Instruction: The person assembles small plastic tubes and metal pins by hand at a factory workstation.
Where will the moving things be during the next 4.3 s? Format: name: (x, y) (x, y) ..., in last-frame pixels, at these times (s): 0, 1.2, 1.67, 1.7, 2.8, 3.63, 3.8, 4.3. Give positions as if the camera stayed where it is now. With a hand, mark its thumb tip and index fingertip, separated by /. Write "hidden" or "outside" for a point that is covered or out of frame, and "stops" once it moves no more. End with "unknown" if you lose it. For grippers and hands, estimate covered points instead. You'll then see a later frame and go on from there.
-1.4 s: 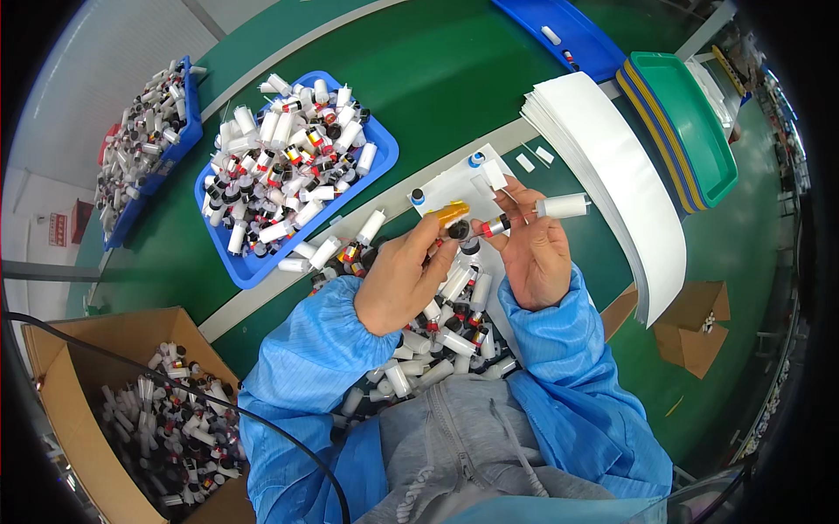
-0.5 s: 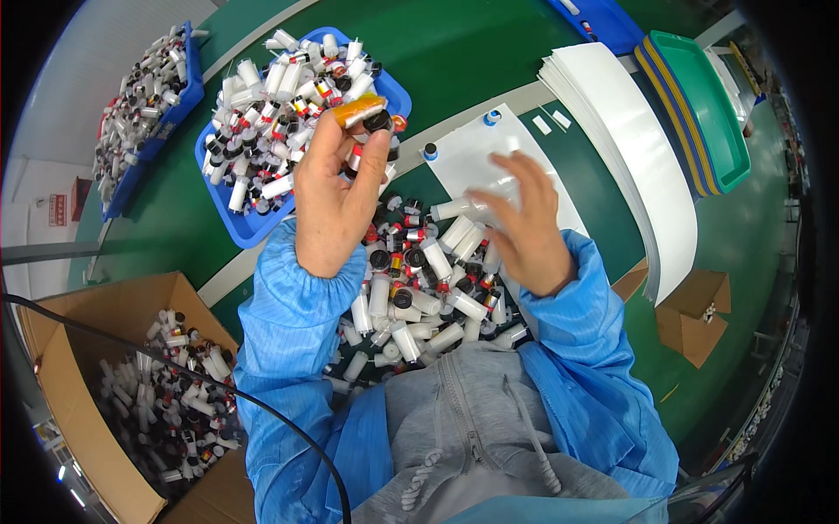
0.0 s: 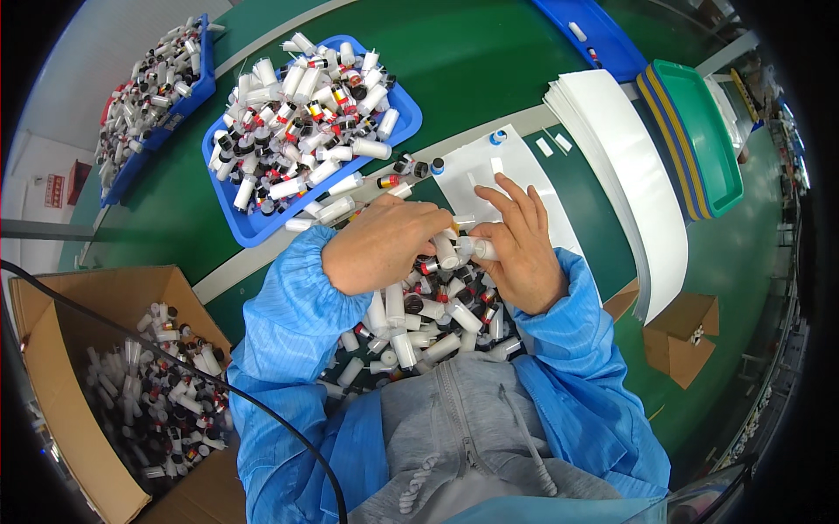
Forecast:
white tube set with red and yellow bands: (446, 252) (463, 250) (482, 216) (482, 216) (495, 250) (507, 213) (516, 227) (392, 124)
translucent white tube with pin: (480, 248) (496, 219) (544, 203) (544, 204) (518, 198) hidden hidden hidden
left hand: (423, 254)/(438, 233) (476, 210)/(488, 197) (470, 225)/(467, 205) (470, 223)/(465, 203) (488, 245)/(508, 238) (484, 237)/(492, 213) (485, 234)/(503, 218) (399, 147)/(379, 123)
right hand: (485, 258)/(480, 236) (493, 248)/(492, 179) (555, 210)/(537, 180) (557, 210)/(536, 180) (498, 220)/(510, 169) (496, 222)/(516, 198) (497, 232)/(521, 207) (501, 213)/(511, 183)

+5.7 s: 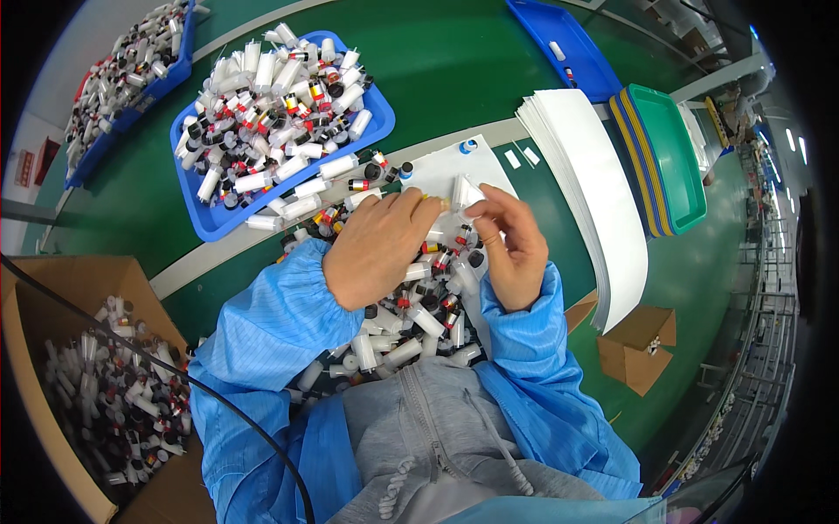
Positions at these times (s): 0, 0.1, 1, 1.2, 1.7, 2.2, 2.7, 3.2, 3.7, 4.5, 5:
white tube set with red and orange caps: hidden (451, 234) (458, 231) (457, 240) (469, 263) (453, 201) (467, 229) (262, 77) (268, 72) stops
translucent white tube with pin: hidden hidden (505, 212) (507, 213) (481, 196) hidden hidden hidden hidden hidden hidden
tube set with black caps and red-yellow bands: hidden hidden hidden hidden hidden hidden hidden hidden hidden (407, 179) (442, 232)
small white label: hidden hidden (535, 188) (536, 182) (538, 153) (458, 222) hidden hidden hidden hidden hidden
left hand: (411, 243)/(429, 207) (430, 243)/(448, 203) (457, 237)/(464, 213) (451, 226)/(469, 214) (461, 246)/(483, 238) (453, 232)/(462, 210) (459, 248)/(472, 232) (258, 97)/(248, 90) (316, 134)/(319, 103) (382, 162)/(393, 136) (433, 207)/(445, 189)
right hand: (475, 225)/(484, 186) (458, 241)/(469, 194) (506, 226)/(534, 176) (513, 226)/(536, 174) (510, 198)/(537, 157) (466, 232)/(462, 226) (460, 246)/(460, 250) (480, 213)/(469, 229) (476, 211)/(465, 229) (470, 219)/(458, 222) (455, 233)/(449, 207)

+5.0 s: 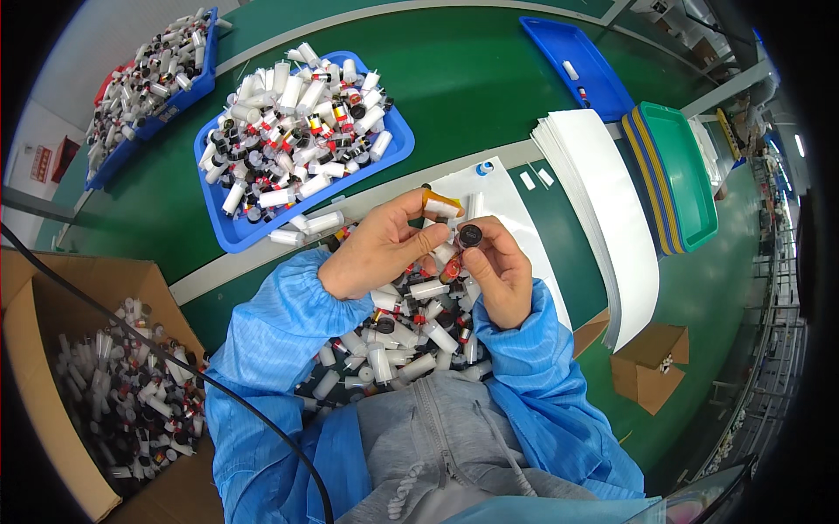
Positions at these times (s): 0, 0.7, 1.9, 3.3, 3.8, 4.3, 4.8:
tube set with black caps and red-yellow bands: (456, 252) (466, 242) (466, 249) (437, 223) (444, 223) (444, 225) (455, 225)
translucent white tube with pin: hidden hidden hidden (440, 268) (488, 235) (468, 265) (498, 249)
left hand: (448, 228)/(460, 210) (450, 231)/(458, 198) (457, 260)/(468, 215) (432, 213)/(443, 191) (438, 217)/(446, 207) (446, 223)/(449, 213) (450, 226)/(454, 214)
right hand: (469, 253)/(464, 227) (488, 241)/(478, 216) (482, 238)/(478, 211) (461, 270)/(446, 240) (474, 245)/(473, 221) (456, 270)/(454, 246) (482, 247)/(489, 232)

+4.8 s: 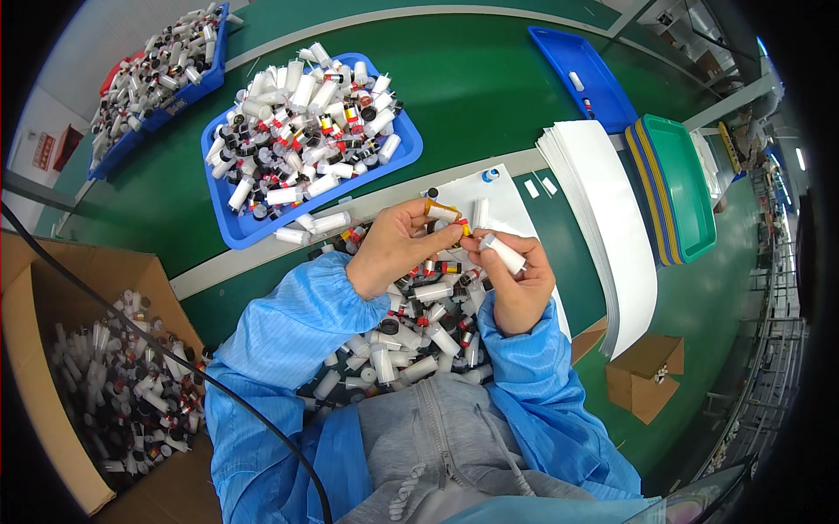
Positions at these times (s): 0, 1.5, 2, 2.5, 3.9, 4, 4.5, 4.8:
tube set with black caps and red-yellow bands: (463, 229) (479, 231) (472, 249) (471, 249) (464, 249) (462, 248) (450, 250) (446, 242)
translucent white tube with pin: (503, 254) (548, 239) (521, 251) (511, 262) (475, 304) (474, 303) (460, 286) (451, 298)
left hand: (458, 231)/(461, 219) (455, 249)/(465, 220) (460, 255)/(464, 222) (463, 240)/(471, 219) (451, 236)/(471, 232) (451, 236)/(469, 230) (440, 243)/(461, 234) (439, 234)/(459, 226)
right hand: (488, 252)/(495, 237) (554, 245)/(548, 225) (519, 253)/(514, 234) (504, 254)/(496, 248) (485, 323)/(484, 294) (483, 325)/(484, 298) (475, 315)/(478, 297) (470, 307)/(473, 293)

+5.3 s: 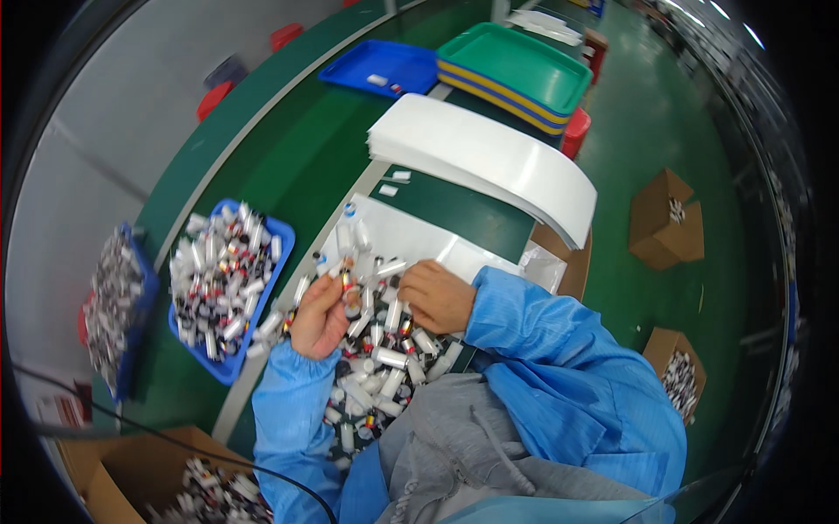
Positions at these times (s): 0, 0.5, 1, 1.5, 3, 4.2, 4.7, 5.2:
tube set with black caps and red-yellow bands: (349, 278) (350, 271) (346, 273) (332, 262) hidden hidden hidden hidden
white tube with dark cap: hidden hidden hidden hidden hidden (277, 295) (221, 268) (171, 240)
small white label: hidden hidden (452, 272) (388, 277) (350, 282) (340, 265) (345, 268) (347, 269)
left hand: (334, 279)/(348, 262) (335, 271)/(348, 255) (333, 272)/(345, 261) (334, 275)/(335, 251) (250, 269)/(230, 258) (291, 294)/(285, 282) (259, 314)/(245, 305) (168, 267)/(162, 267)
right hand: (419, 314)/(405, 303) (431, 300)/(414, 297) (447, 282)/(446, 274) (360, 245)/(365, 261) (354, 278)/(354, 258) (348, 270)/(344, 233) (352, 268)/(355, 230) (356, 269)/(357, 235)

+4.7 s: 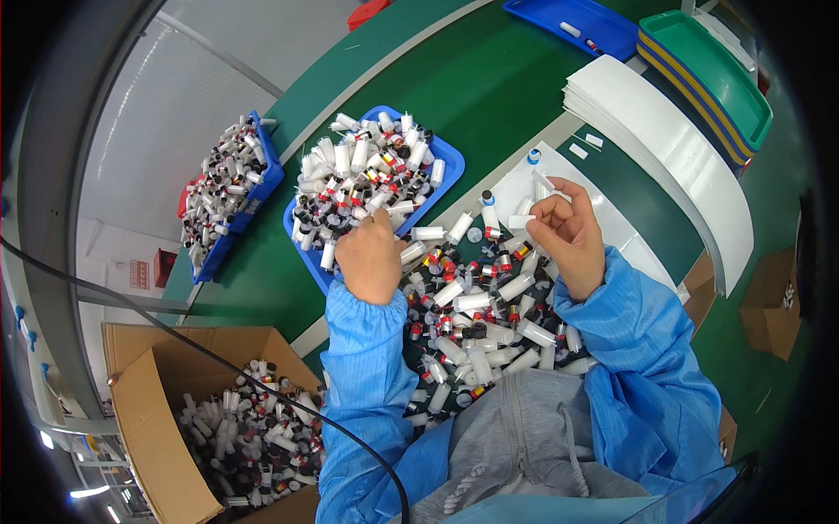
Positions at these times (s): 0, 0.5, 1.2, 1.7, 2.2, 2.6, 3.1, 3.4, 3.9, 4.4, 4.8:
white tube with dark cap: (370, 177) (314, 134) (348, 122) stops
white tube set with orange cap: hidden hidden hidden (500, 263) (507, 238) (508, 236) (502, 224) (496, 213) (505, 284) (289, 181) (290, 197)
translucent white tube with pin: hidden hidden hidden (528, 233) (547, 219) (546, 218) (547, 181) hidden hidden hidden hidden
small white label: (522, 223) (521, 224) (520, 213) (512, 172) (527, 170) (525, 171) (517, 213) (511, 236) hidden hidden hidden
left hand: (398, 239)/(385, 225) (303, 162)/(295, 160) (462, 240)/(450, 214) (506, 226)/(523, 225) (506, 241)/(499, 236) (504, 239)/(508, 219) (513, 251)/(520, 228) (517, 252)/(517, 223) (521, 292)/(536, 281) (321, 189)/(299, 178) (411, 244)/(416, 234)
right hand: (531, 226)/(544, 184) (533, 229)/(543, 190) (536, 218)/(545, 182) (537, 238)/(557, 160) (542, 228)/(566, 165) (539, 230)/(566, 167) (556, 206)/(587, 156) (527, 236)/(539, 195) (515, 279)/(511, 205) (525, 231)/(526, 195) (524, 231)/(527, 195)

